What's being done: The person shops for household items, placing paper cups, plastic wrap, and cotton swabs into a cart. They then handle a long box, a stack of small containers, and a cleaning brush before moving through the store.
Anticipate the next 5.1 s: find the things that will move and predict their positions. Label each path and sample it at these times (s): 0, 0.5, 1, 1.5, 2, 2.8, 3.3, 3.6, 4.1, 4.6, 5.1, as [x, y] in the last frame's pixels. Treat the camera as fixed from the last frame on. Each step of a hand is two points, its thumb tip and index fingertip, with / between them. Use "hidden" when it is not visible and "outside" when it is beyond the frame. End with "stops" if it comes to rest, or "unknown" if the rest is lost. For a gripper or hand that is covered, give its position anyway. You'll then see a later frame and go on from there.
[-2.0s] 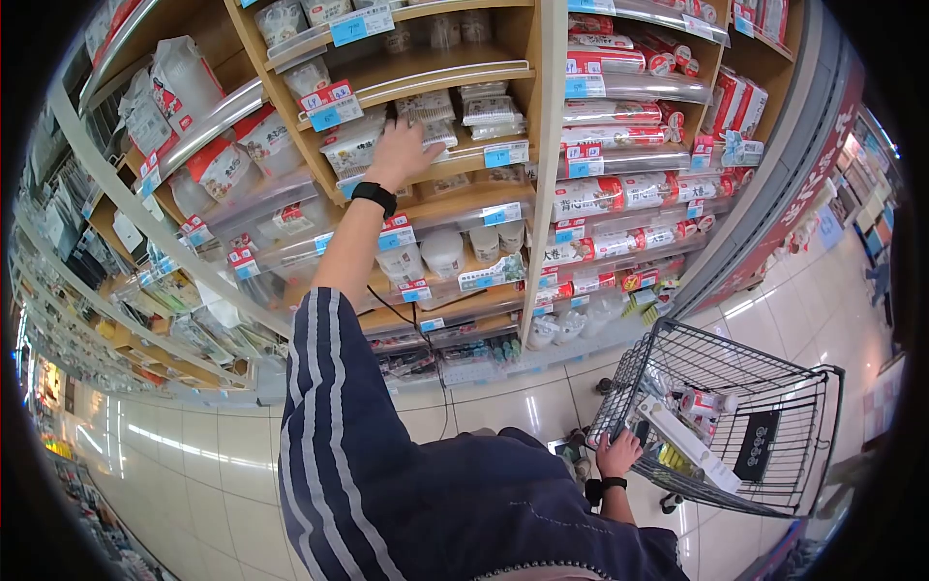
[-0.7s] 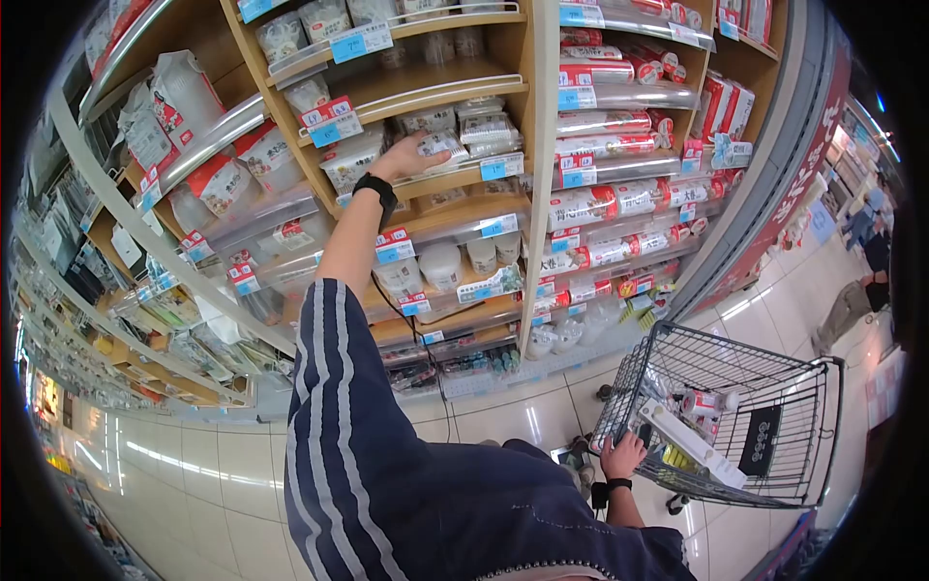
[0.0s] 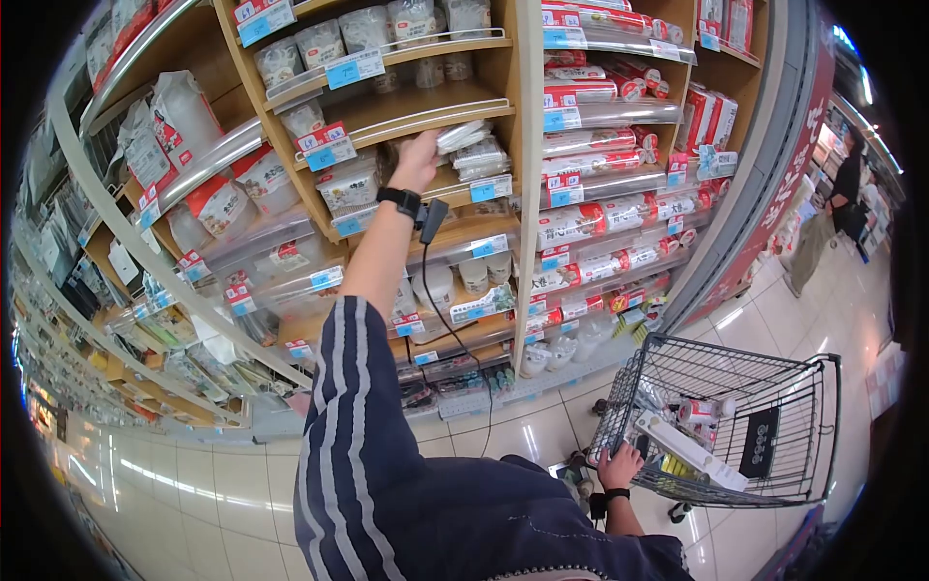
black wire shopping cart: [718, 426] [719, 424] [719, 422] [720, 421] [730, 428] [728, 419] [723, 421] [722, 419] [708, 419] [731, 400] [761, 399]
flat white plastic-wrapped pack: [460, 137] [486, 136] [484, 130] [474, 133] stops
blister pack with yellow pieces: hidden hidden hidden hidden hidden [679, 438] [675, 420] [635, 439] stops
left hand: [439, 124]/[442, 125] [494, 160]/[468, 126] [490, 161]/[463, 119] [447, 147]/[429, 156] [438, 156]/[427, 156] [623, 426]/[613, 429] [617, 430]/[611, 435] [618, 431]/[613, 435] [617, 431]/[612, 435] [628, 425]/[618, 431] [688, 396]/[675, 386]
right hand: [606, 451]/[623, 445] [607, 451]/[623, 445] [608, 449]/[624, 444] [608, 447]/[624, 442] [627, 452]/[642, 440] [704, 442]/[711, 431] [708, 411]/[703, 418] [687, 417]/[679, 424] [678, 430]/[690, 428] [696, 423]/[698, 417] [726, 389]/[723, 383]

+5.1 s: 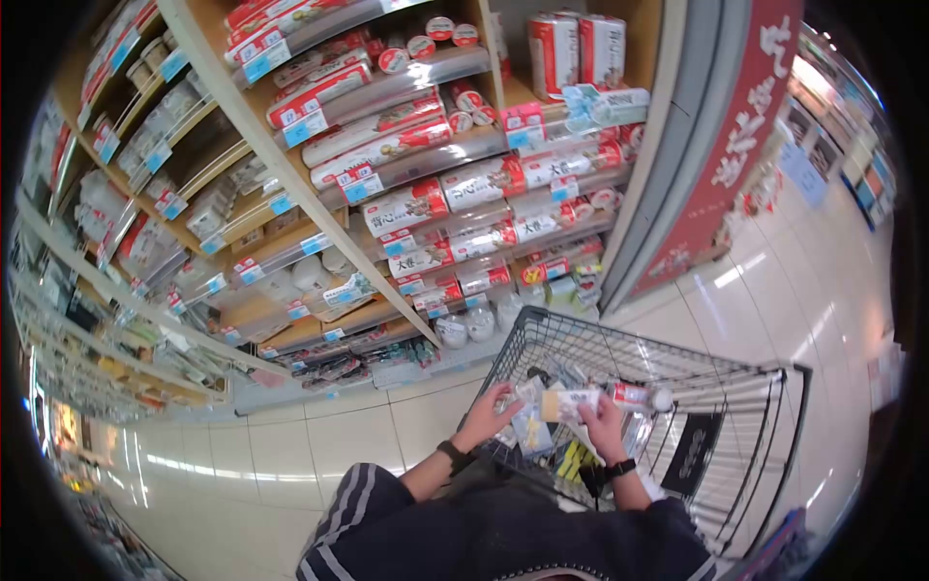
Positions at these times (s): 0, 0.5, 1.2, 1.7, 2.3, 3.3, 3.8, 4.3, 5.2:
black wire shopping cart: [639, 428] [620, 432] [601, 433] [603, 420] [620, 407] [617, 411] [620, 420] [654, 394] [654, 394]
small pack of cotton swabs: [570, 405] [452, 379] [327, 330] [275, 246] hidden hidden hidden hidden hidden
pair of long red and white boxes: [636, 433] [636, 433] [636, 433] [636, 433] [636, 433] [642, 404] [671, 374] [552, 360] [474, 441]
long white box: [601, 448] [601, 448] [601, 448] [601, 448] [594, 418] [613, 417] stops
left hand: [521, 406]/[512, 390] [444, 385]/[451, 385] [322, 339]/[325, 333] [271, 255]/[273, 253] [466, 390]/[456, 383] [484, 402]/[478, 397] [481, 401]/[470, 392] [548, 427]/[542, 367] [473, 407]/[509, 412]
right hand: [582, 407]/[582, 397] [548, 477]/[561, 484] [558, 473]/[569, 484] [564, 469]/[575, 475] [614, 429]/[627, 427] [628, 411]/[650, 413] [653, 392]/[681, 373] [546, 407]/[584, 325] [487, 485]/[527, 443]

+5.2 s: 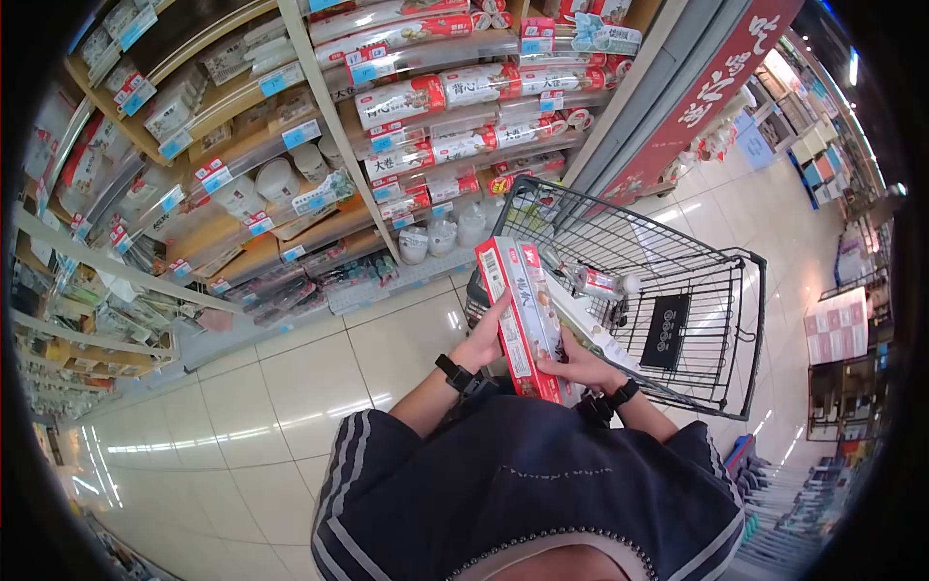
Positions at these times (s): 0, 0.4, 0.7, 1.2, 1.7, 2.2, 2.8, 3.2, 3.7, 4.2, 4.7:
black wire shopping cart: [624, 298] [624, 298] [624, 298] [624, 298] [624, 298] [624, 298] [626, 299] [632, 310] [642, 326] [643, 329] [634, 321]
pair of long red and white boxes: [523, 320] [538, 328] [551, 364] [577, 395] [587, 395] [514, 395] [428, 265] [482, 214] [515, 173] [514, 182] hidden
left hand: [509, 289]/[537, 294] [536, 327]/[536, 309] [548, 368]/[548, 352] [587, 352]/[566, 326] [611, 302]/[596, 257] [508, 327]/[501, 310] [359, 270]/[369, 272] [439, 213]/[436, 217] [488, 169]/[475, 171] [488, 167]/[482, 166] [544, 256]/[538, 265]
right hand: [540, 366]/[556, 326] [551, 389]/[569, 331] [554, 422]/[570, 352] [577, 452]/[589, 383] [581, 446]/[589, 385] [540, 445]/[531, 385] [571, 354]/[593, 346] [594, 362]/[612, 357] [618, 369]/[639, 368] [626, 369]/[647, 370] [621, 372]/[638, 361]

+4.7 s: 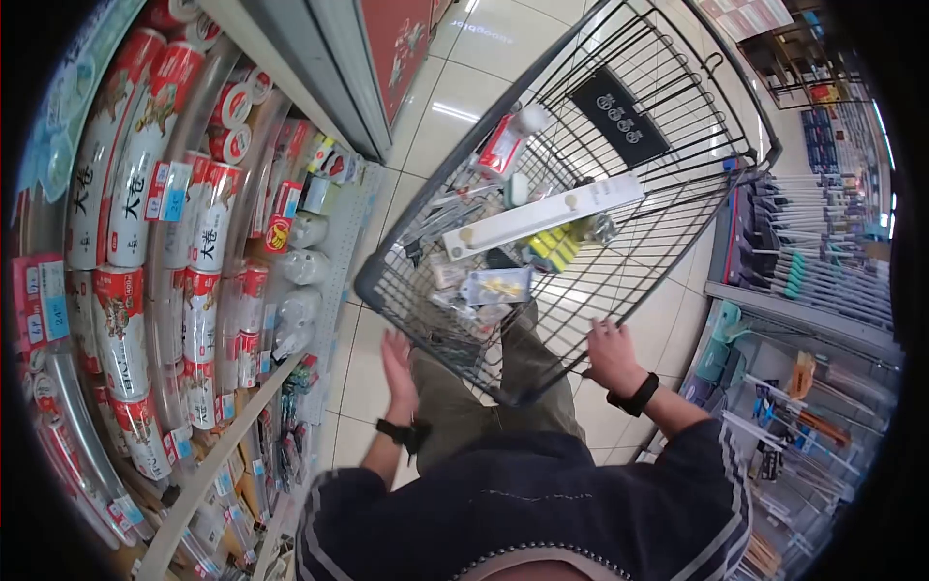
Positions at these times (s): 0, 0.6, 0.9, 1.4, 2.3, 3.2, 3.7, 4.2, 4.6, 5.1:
black wire shopping cart: [552, 211] [540, 202] [536, 203] [564, 206] [576, 222] [533, 292] [538, 353] [531, 377] [524, 442] [513, 405]
stack of small clear containers: hidden hidden hidden [541, 187] outside hidden hidden hidden hidden hidden
left hand: [381, 341]/[389, 329] [442, 370]/[422, 360] [444, 369]/[424, 361] [449, 368]/[416, 378] outside unknown
right hand: [585, 373]/[597, 339] [526, 214]/[541, 208] [522, 213]/[532, 217] [557, 203]/[528, 170] [579, 378]/[576, 343] [551, 407]/[563, 382] [529, 460]/[544, 438] [516, 470]/[522, 464] [498, 520]/[508, 494] [491, 321]/[503, 308]

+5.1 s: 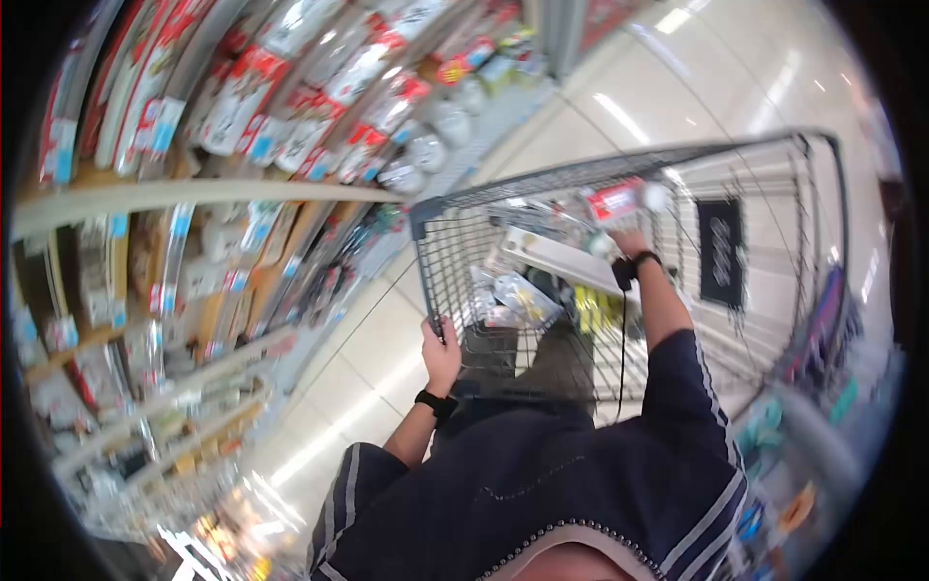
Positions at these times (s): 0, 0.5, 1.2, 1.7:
black wire shopping cart: [624, 261] [621, 242] [622, 375] [545, 538]
green cleaning brush: [602, 244] [603, 241] [626, 389] [488, 539]
left hand: [451, 323]/[437, 315] [449, 313]/[440, 314] [450, 396]/[439, 389] [488, 549]/[478, 527]
right hand: [606, 233]/[617, 234] [602, 229]/[617, 233] [646, 381]/[626, 379] [499, 540]/[499, 534]

